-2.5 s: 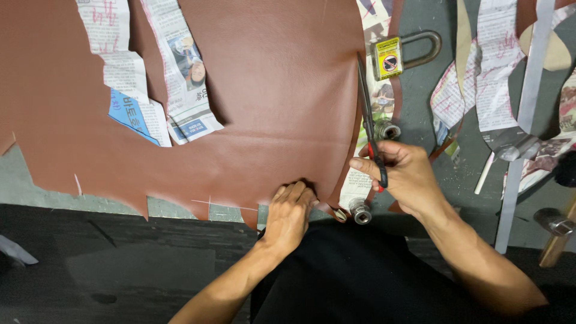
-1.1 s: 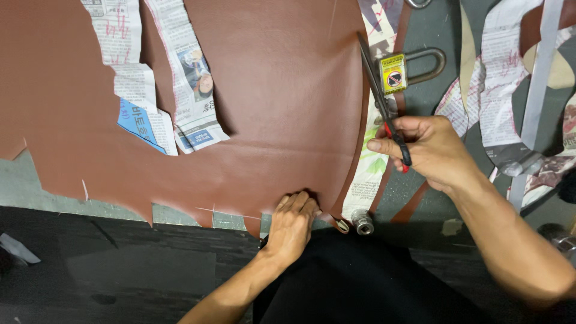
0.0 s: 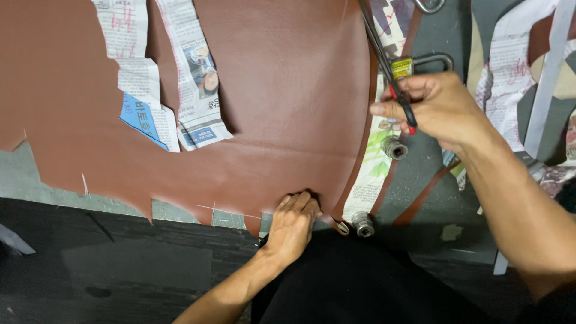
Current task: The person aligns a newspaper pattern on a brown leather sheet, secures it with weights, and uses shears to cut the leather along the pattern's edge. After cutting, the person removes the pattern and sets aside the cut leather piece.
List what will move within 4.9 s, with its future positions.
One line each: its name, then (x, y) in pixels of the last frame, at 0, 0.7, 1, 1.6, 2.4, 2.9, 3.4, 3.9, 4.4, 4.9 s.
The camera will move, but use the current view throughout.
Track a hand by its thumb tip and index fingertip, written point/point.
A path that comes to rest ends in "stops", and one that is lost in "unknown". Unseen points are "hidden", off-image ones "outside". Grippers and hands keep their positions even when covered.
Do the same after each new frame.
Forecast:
shears with red and black handles: (389, 74) (393, 55) (396, 46) (344, 94) (327, 58) (333, 31) (338, 7) outside (495, 5) outside
large brown leather sheet: (225, 108) (225, 108) (225, 108) (83, 76) (100, 26) (101, 21) (110, 16) (104, 17) (209, 0) (209, 0)
left hand: (311, 214)/(313, 214) (324, 215)/(319, 194) (327, 212)/(322, 194) (205, 177)/(199, 177) (209, 170)/(198, 172) (208, 169)/(197, 172) (209, 169)/(198, 172) (211, 170)/(201, 174) (342, 20)/outside outside
right hand: (376, 111)/(383, 102) (387, 90)/(393, 86) (389, 83)/(397, 83) (324, 124)/(330, 125) (301, 85)/(306, 88) (304, 61)/(309, 64) (309, 35)/(317, 42) (318, 33)/(325, 38) (482, 54)/(492, 41) outside

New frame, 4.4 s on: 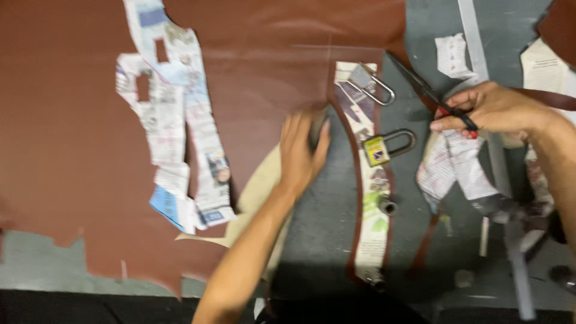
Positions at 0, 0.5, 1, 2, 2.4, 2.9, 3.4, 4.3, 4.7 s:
shears with red and black handles: (434, 97) (438, 59) (430, 59) (410, 61) (407, 61) (394, 59) (408, 84) (454, 255) (448, 252)
silver padlock: (369, 84) (369, 84) (369, 84) (369, 84) (369, 84) (369, 84) (369, 84) (425, 74) (420, 86)
left hand: (325, 128)/(319, 116) (338, 78)/(348, 53) (341, 74)/(349, 51) (340, 76)/(349, 53) (337, 78)/(349, 53) (338, 78)/(349, 53) (340, 80)/(349, 56) (421, 96)/(429, 66) (413, 180)/(415, 156)
right hand: (435, 130)/(442, 119) (465, 83)/(458, 69) (471, 75)/(459, 63) (446, 82)/(439, 62) (443, 79)/(430, 63) (426, 79)/(422, 63) (429, 125)/(442, 106) (452, 305)/(489, 282) (402, 311)/(405, 279)

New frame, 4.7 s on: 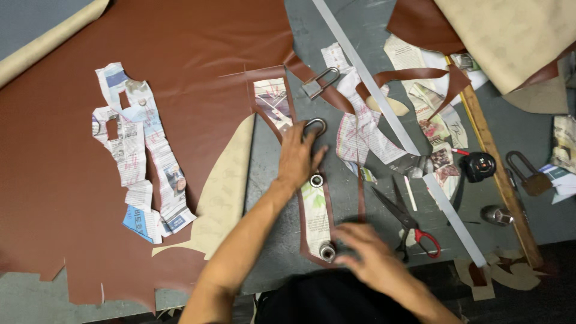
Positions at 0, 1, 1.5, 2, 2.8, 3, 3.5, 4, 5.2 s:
padlock with yellow label: (311, 131) (332, 129) stops
left hand: (323, 148)/(315, 127) (327, 134)/(322, 119) (292, 174)/(289, 163) (291, 176)/(290, 167) stops
right hand: (339, 259)/(336, 230) (367, 132)/(366, 117) outside outside outside outside outside outside outside

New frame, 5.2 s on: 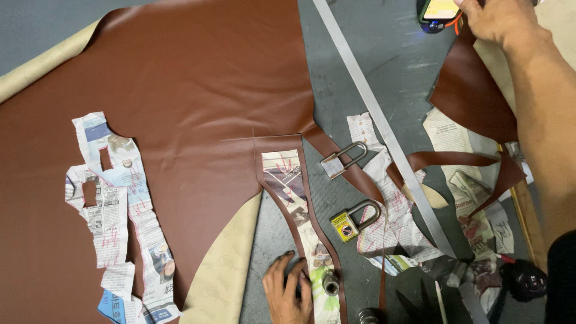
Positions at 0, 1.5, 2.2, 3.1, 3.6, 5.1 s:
curved brown leather piece: (305, 230) (305, 230) (305, 230) (305, 230) (305, 230) (311, 288)
curved newspaper pattern with green print: (308, 232) (308, 232) (308, 232) (308, 232) (308, 232) (294, 303)
white marking pencil: (441, 302) (441, 302) (441, 302) (441, 302) (441, 302) (446, 322)
left hand: (303, 275)/(302, 262) (304, 286)/(302, 271) (304, 289)/(302, 274) (302, 281)/(300, 266) (304, 282)/(302, 269) outside
right hand: outside/(476, 0) outside/(308, 304) (383, 232)/(382, 210) (428, 37)/(454, 29) (386, 148)/(386, 125) outside/(448, 313)

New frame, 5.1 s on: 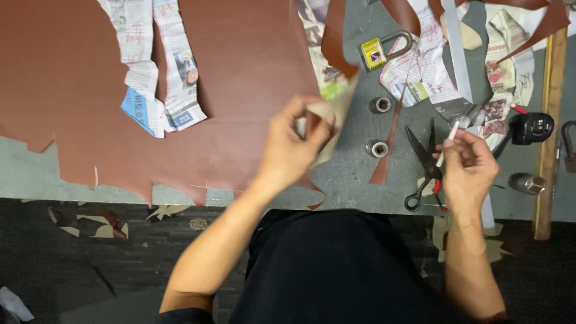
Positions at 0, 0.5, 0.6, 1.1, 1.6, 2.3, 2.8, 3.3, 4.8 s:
curved brown leather piece: (335, 81) (276, 28) (268, 14) (243, 65) (233, 35) stops
curved newspaper pattern with green print: (322, 67) (238, 129) (241, 132) (210, 45) (210, 45) (210, 45) (210, 45) (210, 45) (200, 9)
white marking pencil: (448, 142) (384, 132) (366, 141) (321, 156) (256, 123) (245, 125) (254, 129) (264, 129) (277, 55)
left hand: (331, 121)/(328, 112) outside outside (214, 31)/(207, 15) (238, 129)/(240, 98) (234, 138)/(240, 99) (234, 138)/(240, 97) (235, 138)/(241, 95) (230, 137)/(226, 77)
right hand: (448, 141)/(453, 132) (385, 135)/(383, 117) (367, 144)/(363, 128) (309, 156)/(311, 144) (250, 120)/(249, 111) (239, 128)/(238, 124) (249, 131)/(248, 126) (259, 128)/(258, 122) (271, 59)/(267, 45)

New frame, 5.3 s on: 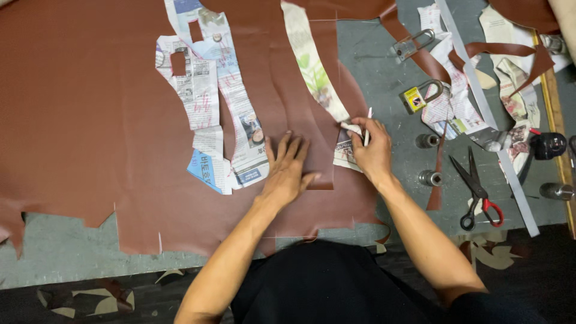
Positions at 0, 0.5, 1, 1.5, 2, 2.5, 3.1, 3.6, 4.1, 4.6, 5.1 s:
curved brown leather piece: (299, 101) (299, 101) (299, 101) (299, 101) (299, 101) (299, 101) (299, 101) (299, 101) (299, 101) (305, 131) (306, 112)
curved newspaper pattern with green print: (328, 97) (361, 129) (558, 141) outside outside outside hidden hidden hidden hidden hidden
white marking pencil: (368, 126) (385, 174) (519, 155) outside outside outside hidden hidden (449, 153) (406, 161) (401, 164)
left hand: (319, 178)/(305, 140) (356, 144)/(347, 129) (477, 171)/(474, 155) outside/(569, 143) outside (575, 67)/(570, 59) (453, 101)/(447, 93) (353, 185)/(345, 178) (325, 197)/(320, 182) (310, 192)/(300, 168) (313, 175)/(310, 176)
right hand: (350, 133)/(355, 118) (360, 187)/(365, 168) (486, 168)/(488, 152) outside outside outside outside outside (442, 175)/(436, 176) (399, 170)/(401, 163) (357, 178)/(347, 179)

